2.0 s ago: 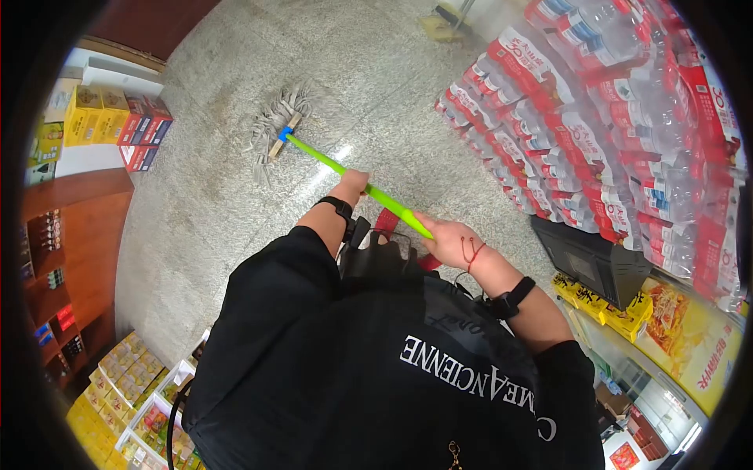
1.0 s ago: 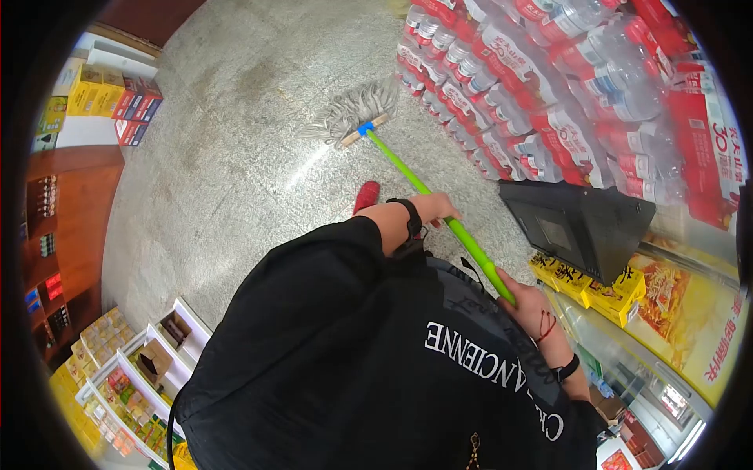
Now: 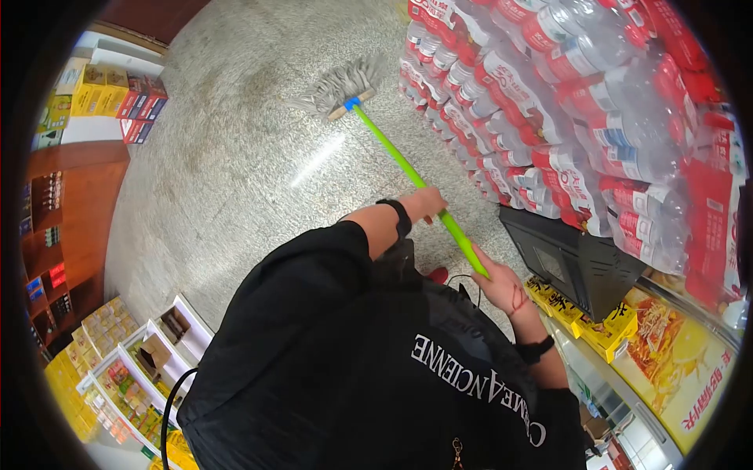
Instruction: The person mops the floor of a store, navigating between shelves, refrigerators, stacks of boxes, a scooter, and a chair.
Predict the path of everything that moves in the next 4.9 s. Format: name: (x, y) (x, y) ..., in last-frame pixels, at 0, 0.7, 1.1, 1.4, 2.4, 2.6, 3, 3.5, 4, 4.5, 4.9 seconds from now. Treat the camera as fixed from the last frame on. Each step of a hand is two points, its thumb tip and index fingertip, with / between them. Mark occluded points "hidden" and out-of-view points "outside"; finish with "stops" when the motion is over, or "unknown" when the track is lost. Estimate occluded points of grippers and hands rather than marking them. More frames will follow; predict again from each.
string mop with green handle: (398, 157) (488, 280) (454, 212) (461, 214) (538, 348) (529, 331) (493, 274) (510, 315) (531, 381) (493, 378) (457, 379)
left hand: (446, 209)/(435, 210) (522, 315)/(508, 310) (480, 230)/(471, 237) (486, 233)/(477, 240) (558, 362)/(550, 359) (549, 342)/(541, 338) (513, 284)/(504, 288) (530, 320)/(518, 323) (545, 376)/(531, 371) (502, 364)/(496, 365) (472, 368)/(467, 368)
right hand: (476, 278)/(477, 244) (546, 382)/(550, 361) (514, 306)/(514, 281) (519, 304)/(517, 278) (575, 412)/(578, 399) (569, 397)/(572, 383) (533, 343)/(533, 322) (552, 379)/(553, 363) (573, 424)/(572, 415) (539, 417)/(536, 406) (502, 410)/(497, 399)

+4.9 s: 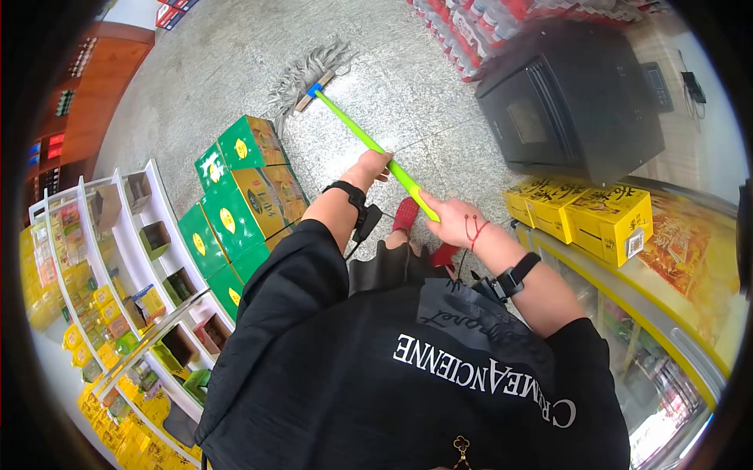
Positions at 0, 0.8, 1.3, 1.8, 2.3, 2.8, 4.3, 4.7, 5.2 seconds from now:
string mop with green handle: (359, 133) (460, 303) (410, 283) (379, 265) (463, 341) (488, 359) (521, 349) (526, 326) (508, 308)
left hand: (394, 156)/(389, 164) (499, 309)/(483, 309) (447, 279)/(443, 288) (413, 265)/(408, 272) (494, 351)/(480, 353) (514, 365)/(502, 363) (548, 361)/(540, 361) (548, 334)/(541, 332) (523, 326)/(523, 331)
right hand: (432, 222)/(423, 191) (546, 385)/(540, 367) (493, 365)/(486, 345) (452, 347)/(445, 324) (516, 403)/(514, 387) (533, 418)/(533, 404) (557, 411)/(562, 396) (555, 398)/(561, 383) (516, 356)/(515, 336)

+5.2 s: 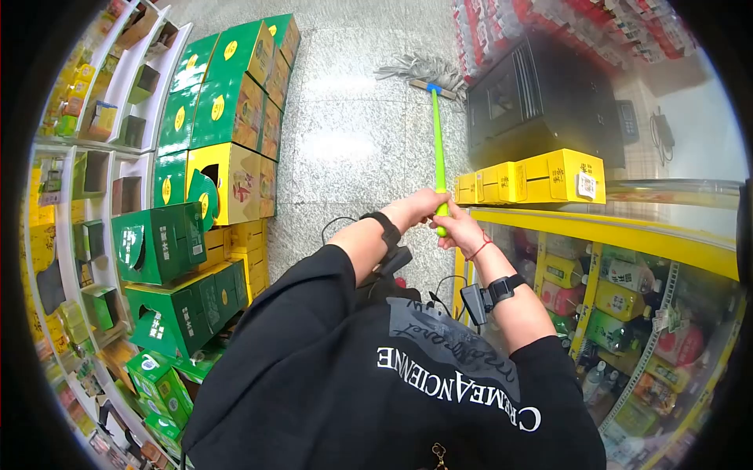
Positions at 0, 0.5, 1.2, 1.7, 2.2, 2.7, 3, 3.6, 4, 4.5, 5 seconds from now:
string mop with green handle: (439, 143) (396, 227) (339, 333) (357, 273) (342, 287) (317, 387) (312, 402) (290, 348) (290, 368) (304, 430) (302, 451)
left hand: (450, 196)/(448, 212) (365, 292)/(366, 298) (302, 441)/(305, 430) (330, 364)/(334, 356) (326, 379)/(328, 370) (326, 469)/(321, 457) outside/(321, 463) (300, 408)/(303, 405) (300, 434)/(302, 428) outside outside
right hand: (435, 218)/(437, 202) (410, 279)/(406, 268) (322, 364)/(328, 359) (341, 284)/(344, 290) (338, 300)/(341, 302) (328, 404)/(336, 401) (321, 417)/(326, 410) (296, 347)/(301, 343) (299, 380)/(303, 373) (322, 441)/(326, 436) (322, 443)/(322, 438)

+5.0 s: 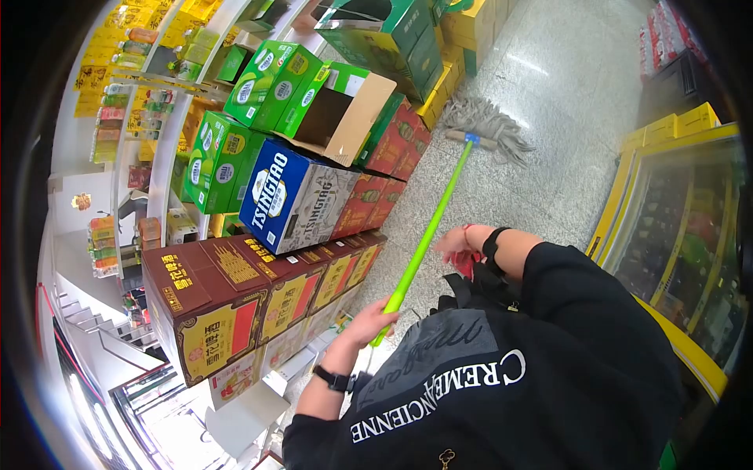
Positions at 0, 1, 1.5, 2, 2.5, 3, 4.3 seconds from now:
string mop with green handle: (440, 209) (431, 241) (390, 312) (441, 272) (452, 268) (380, 340) (413, 305)
left hand: (399, 317)/(401, 307) (389, 339)/(387, 328) (345, 406)/(344, 390) (400, 349)/(399, 337) (412, 344)/(407, 334) (333, 414)/(334, 402) (387, 366)/(387, 357)
right hand: (440, 253)/(438, 253) (404, 275)/(416, 282) (374, 346)/(379, 341) (422, 287)/(427, 291) (428, 285)/(434, 294) (356, 367)/(368, 365) (392, 320)/(407, 320)

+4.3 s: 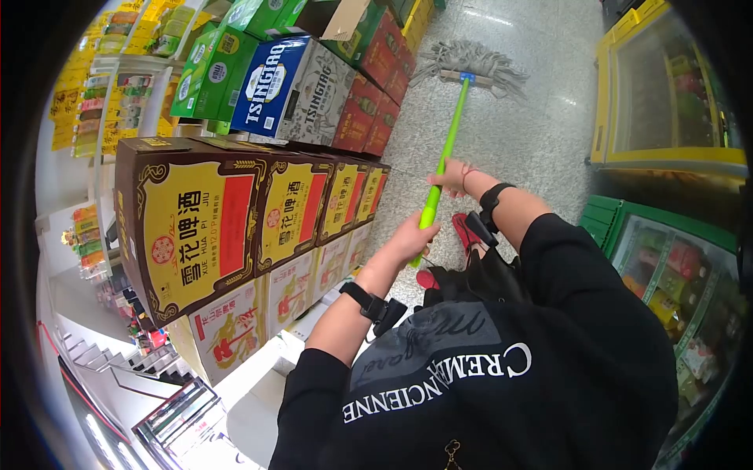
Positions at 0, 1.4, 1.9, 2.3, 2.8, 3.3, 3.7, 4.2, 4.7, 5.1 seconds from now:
string mop with green handle: (449, 143) (395, 299) (498, 240) (457, 289) (389, 362) (422, 358) (495, 331) (430, 367) (390, 403) (431, 398)
left hand: (439, 227)/(434, 223) (347, 382)/(343, 365) (443, 316)/(438, 300) (391, 362)/(386, 348) (335, 426)/(334, 414) (365, 421)/(364, 409) (450, 389)/(442, 380) (378, 420)/(377, 408) (336, 449)/(337, 439) (371, 437)/(373, 427)
right hand: (427, 181)/(444, 185) (390, 319)/(394, 315) (474, 250)/(477, 255) (421, 312)/(434, 309) (365, 384)/(375, 380) (399, 372)/(401, 360) (470, 332)/(475, 326) (406, 379)/(408, 373) (363, 414)/(365, 405) (403, 396)/(407, 387)

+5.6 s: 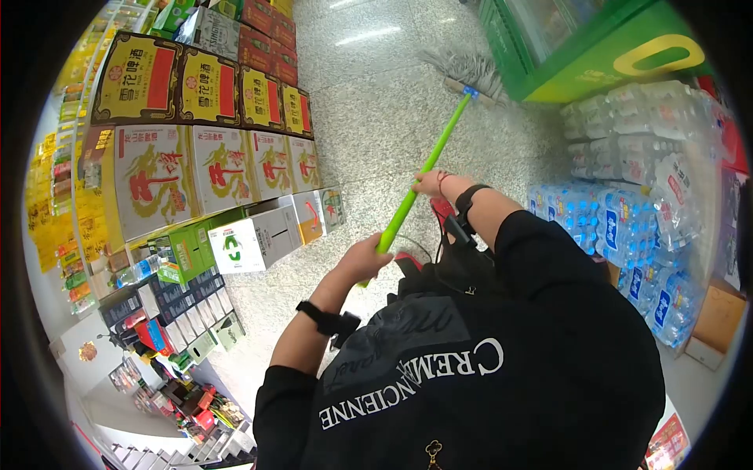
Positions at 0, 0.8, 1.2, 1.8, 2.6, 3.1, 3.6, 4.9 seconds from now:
string mop with green handle: (433, 156) (407, 272) (494, 247) (476, 282) (414, 344) (455, 346) (396, 359) (416, 376)
left hand: (390, 257)/(386, 245) (336, 378)/(334, 359) (433, 328)/(431, 317) (411, 359)/(410, 343) (340, 412)/(341, 395) (383, 402)/(383, 390) (317, 423)/(317, 407) (342, 419)/(345, 408)
right hand: (413, 189)/(415, 179) (390, 301)/(374, 294) (465, 264)/(465, 255) (446, 300)/(445, 295) (382, 363)/(377, 347) (428, 352)/(426, 335) (357, 375)/(358, 363) (393, 363)/(390, 364)

